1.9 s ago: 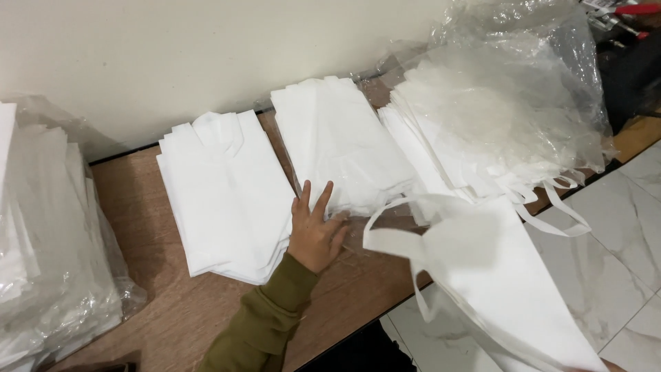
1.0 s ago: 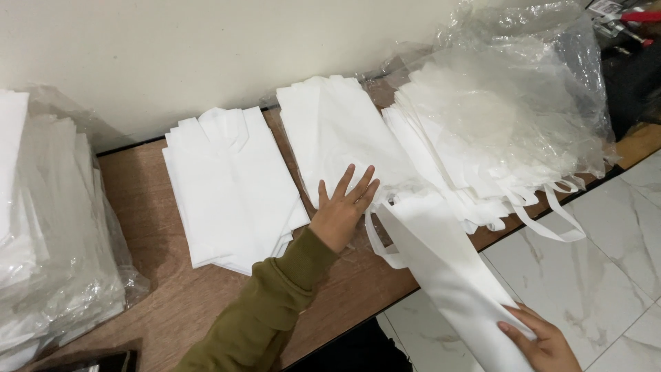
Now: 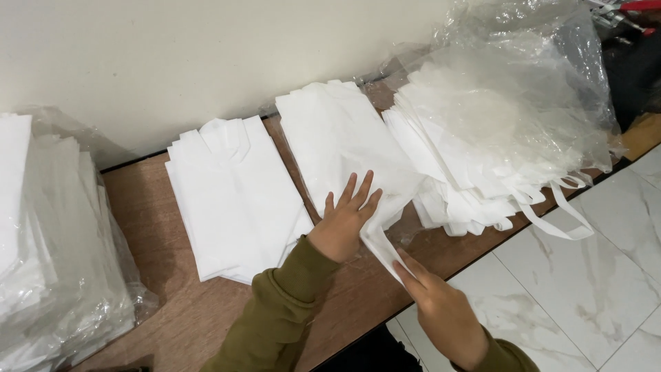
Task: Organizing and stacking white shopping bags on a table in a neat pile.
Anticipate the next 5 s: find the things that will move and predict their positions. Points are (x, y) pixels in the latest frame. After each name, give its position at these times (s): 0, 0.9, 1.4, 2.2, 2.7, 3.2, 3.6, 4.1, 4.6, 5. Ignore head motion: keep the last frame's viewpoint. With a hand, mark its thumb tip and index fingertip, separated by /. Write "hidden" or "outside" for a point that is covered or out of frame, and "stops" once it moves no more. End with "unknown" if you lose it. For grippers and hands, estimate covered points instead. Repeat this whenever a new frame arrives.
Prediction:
white fabric shopping bag: (390, 222) (409, 282) (413, 264) (412, 262) (397, 224) (416, 266) (405, 246) (404, 243) (412, 263) (388, 239)
left hand: (346, 233)/(380, 191) (359, 225)/(388, 198) (384, 222)/(423, 197) (383, 238)/(402, 207) (379, 243)/(403, 209) (374, 229)/(402, 203) (375, 228)/(403, 201) (372, 230)/(402, 200) (373, 233)/(401, 200) (379, 241)/(401, 206)
right hand: (437, 296)/(397, 261) (459, 283)/(448, 265) (461, 258)/(456, 242) (453, 253)/(461, 238) (442, 222)/(450, 211) (478, 286)/(478, 281) (436, 287)/(442, 269) (429, 282)/(435, 269) (466, 238)/(451, 242) (412, 213)/(428, 201)

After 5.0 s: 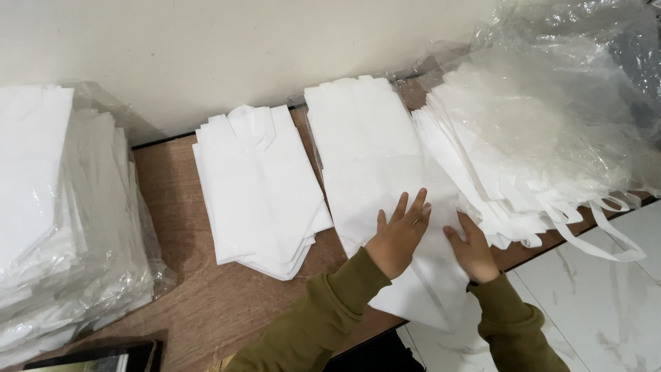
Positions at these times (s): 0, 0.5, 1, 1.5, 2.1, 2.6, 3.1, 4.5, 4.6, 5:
white fabric shopping bag: (408, 243) (408, 237) (405, 236) (391, 215) (399, 230) (403, 256) (408, 270) (413, 282) (419, 292) (427, 295)
left hand: (399, 244)/(426, 211) (399, 247)/(425, 215) (400, 242)/(425, 211) (401, 240)/(429, 207) (403, 237)/(426, 206) (408, 223)/(419, 201) (405, 234)/(422, 205) (409, 216)/(419, 192) (398, 218)/(410, 192) (370, 233)/(403, 194)
right hand: (437, 220)/(454, 208) (423, 196)/(426, 198) (425, 195)/(433, 190) (422, 161)/(433, 162) (391, 188)/(390, 175) (364, 187)/(351, 173) (368, 190)/(359, 180) (374, 218)/(371, 208) (383, 227)/(379, 219) (394, 255)/(389, 258)

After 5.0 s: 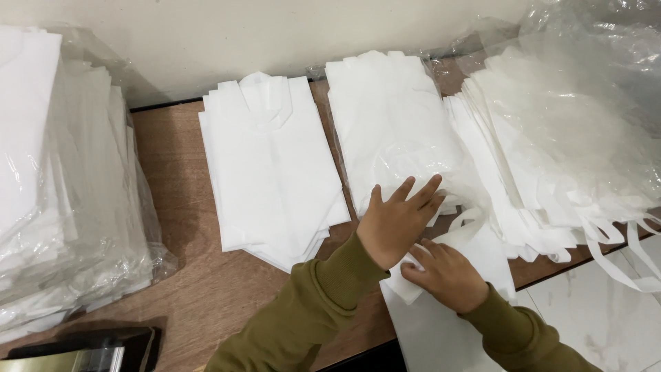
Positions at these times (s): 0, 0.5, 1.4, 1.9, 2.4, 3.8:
white fabric shopping bag: (449, 310) (423, 296) (421, 263) (405, 214) (415, 213) (417, 251)
left hand: (395, 238)/(438, 200) (410, 244)/(453, 211) (439, 240)/(474, 217) (426, 244)/(468, 223) (436, 250)/(474, 231) (422, 242)/(459, 220)
right hand: (415, 261)/(411, 265) (404, 204)/(409, 211) (392, 166)/(378, 159) (379, 133)/(366, 108) (375, 185)/(388, 152) (393, 200)/(395, 171)

